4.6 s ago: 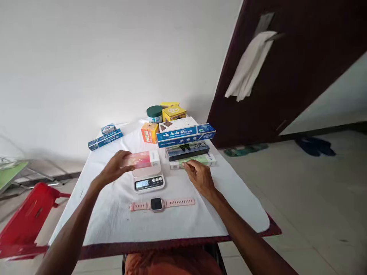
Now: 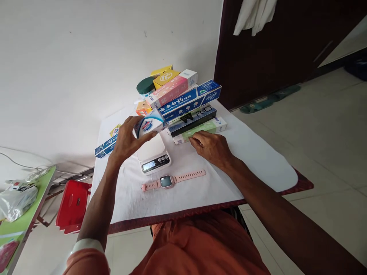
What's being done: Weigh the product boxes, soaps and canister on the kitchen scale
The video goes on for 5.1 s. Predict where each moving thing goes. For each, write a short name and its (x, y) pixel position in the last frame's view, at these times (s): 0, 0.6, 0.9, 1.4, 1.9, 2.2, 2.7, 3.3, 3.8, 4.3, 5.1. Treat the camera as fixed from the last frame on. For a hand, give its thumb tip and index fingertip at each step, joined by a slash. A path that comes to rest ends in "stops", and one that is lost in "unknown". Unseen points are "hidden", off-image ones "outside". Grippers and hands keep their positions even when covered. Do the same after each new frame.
white and blue soap box: (149, 125) (192, 117) (190, 119) (187, 121) stops
yellow soap box: (115, 131) (115, 131) (115, 131) (118, 130) (119, 128) (124, 128) (147, 144) (148, 143) (212, 145) (203, 142) (203, 142)
blue toothpaste box: (110, 145) (110, 145) (110, 145) (110, 145) (110, 145) (110, 145) (110, 145) (110, 145) (110, 145) (110, 145) (131, 145)
left hand: (155, 133)/(147, 120) (194, 125)/(184, 114) (194, 130)/(186, 118) (122, 128)/(111, 130) (122, 131)/(115, 128) (128, 134)/(120, 125) (148, 150)/(142, 137) (151, 149)/(146, 139) (211, 152)/(207, 142) (127, 136)/(122, 128) (129, 156)/(126, 144)
right hand: (192, 138)/(194, 144) (195, 133)/(192, 133) (192, 139)/(189, 132) (193, 137)/(190, 137) (194, 135)/(192, 137) (195, 135)/(192, 137) (195, 135)/(193, 138) (217, 119)/(213, 122) (240, 109)/(235, 112) (213, 124)/(212, 125) (205, 127)/(204, 130)

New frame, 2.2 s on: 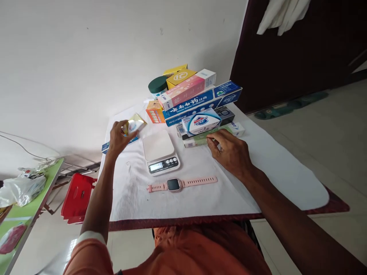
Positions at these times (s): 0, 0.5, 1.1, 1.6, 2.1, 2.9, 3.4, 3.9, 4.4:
yellow soap box: (134, 125) (156, 144) (158, 142) (231, 150) (220, 147) stops
blue toothpaste box: (116, 144) (116, 144) (116, 144) (116, 144) (118, 141) (140, 143) (158, 144) (157, 144) (161, 144)
left hand: (137, 131)/(130, 122) (156, 150)/(151, 136) (159, 149)/(156, 138) (226, 158)/(222, 147) (136, 134)/(132, 125) (136, 154)/(135, 141) (156, 153)/(159, 139) (149, 145)/(145, 128) (154, 152)/(154, 140)
right hand: (209, 138)/(205, 140) (210, 138)/(206, 141) (238, 123)/(232, 125) (267, 113)/(261, 117) (233, 127)/(230, 128) (223, 130)/(220, 134) (223, 129)/(221, 132) (223, 130)/(220, 133) (238, 123)/(234, 127)

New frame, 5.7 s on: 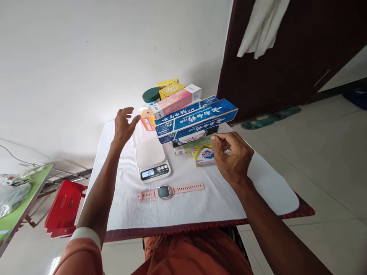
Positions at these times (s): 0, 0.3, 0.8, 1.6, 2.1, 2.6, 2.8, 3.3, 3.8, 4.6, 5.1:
pink toothpaste box: (175, 102) (175, 102) (183, 95) (144, 161) (146, 153) (146, 153) (146, 153) (147, 154) (121, 135) (118, 123) (116, 124)
left hand: (143, 115)/(136, 111) (165, 111)/(161, 101) (179, 103)/(172, 95) (138, 166)/(139, 154) (135, 159)/(127, 137) (140, 157)/(135, 142) (141, 157)/(137, 142) (149, 162)/(148, 147) (119, 141)/(118, 134) (117, 128)/(117, 123) (171, 122)/(167, 107)
right hand: (213, 136)/(211, 140) (212, 137)/(211, 140) (216, 135)/(214, 138) (208, 140)/(207, 143) (209, 139)/(209, 142) (183, 158)/(183, 161) (167, 177)/(168, 181) (148, 225)/(153, 228) (148, 218)/(154, 223) unknown

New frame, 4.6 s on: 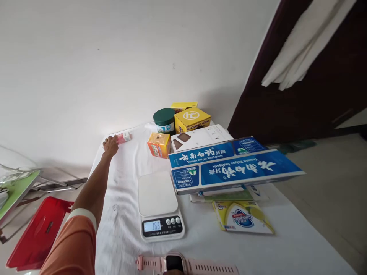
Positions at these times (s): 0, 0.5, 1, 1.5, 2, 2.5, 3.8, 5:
blue toothpaste box: (236, 171) (236, 171) (242, 173) (159, 222) (158, 195) (158, 198) (111, 154) (110, 155)
blue toothpaste box: (216, 151) (216, 151) (216, 151) (216, 151) (216, 151) (216, 151) (216, 151) (226, 154)
left hand: (117, 144)/(118, 138) (200, 179)/(192, 149) (228, 190)/(218, 164) (145, 238)/(145, 208) (147, 208)/(148, 184) (147, 208)/(144, 182) (121, 160)/(119, 158) (219, 166)/(207, 148)

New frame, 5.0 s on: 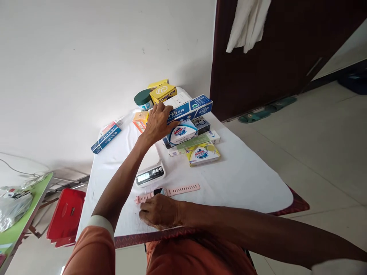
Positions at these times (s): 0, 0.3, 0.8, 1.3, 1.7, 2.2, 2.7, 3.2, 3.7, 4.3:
blue toothpaste box: (185, 112) (182, 111) (137, 147) (143, 157) (139, 161) (143, 158) (102, 136) (101, 133) (106, 127) (104, 129)
left hand: (181, 121)/(173, 112) (180, 121)/(170, 112) (136, 158)/(130, 146) (140, 167)/(137, 155) (126, 164)/(121, 150) (137, 167)/(134, 155) (103, 143)/(99, 136) (102, 137)/(100, 131) (107, 130)/(102, 125) (181, 142)/(178, 133)
right hand: (147, 217)/(147, 217) (147, 218)/(147, 217) (146, 215)/(146, 217) (145, 214)/(148, 217) (144, 214)/(149, 218) (149, 213)/(151, 220) (146, 223)/(150, 227) (146, 219)/(150, 223) stops

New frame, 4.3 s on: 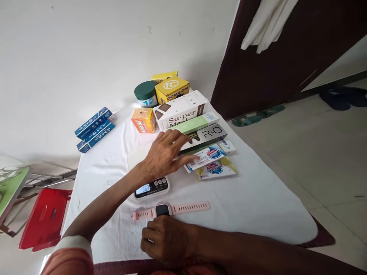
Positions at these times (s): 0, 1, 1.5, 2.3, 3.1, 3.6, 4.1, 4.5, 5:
white and blue soap box: (205, 157) (140, 168) (141, 167) (114, 153) (93, 154) stops
yellow soap box: (217, 169) (217, 169) (217, 169) (217, 169) (217, 169) (226, 168) (226, 174) (204, 170) (145, 165)
left hand: (200, 158)/(192, 143) (139, 163)/(141, 160) (134, 167)/(133, 157) (118, 160)/(111, 148) (124, 142)/(117, 133) (228, 188)/(219, 166) (226, 184)/(216, 168) (208, 183)/(204, 159) (149, 174)/(148, 157)

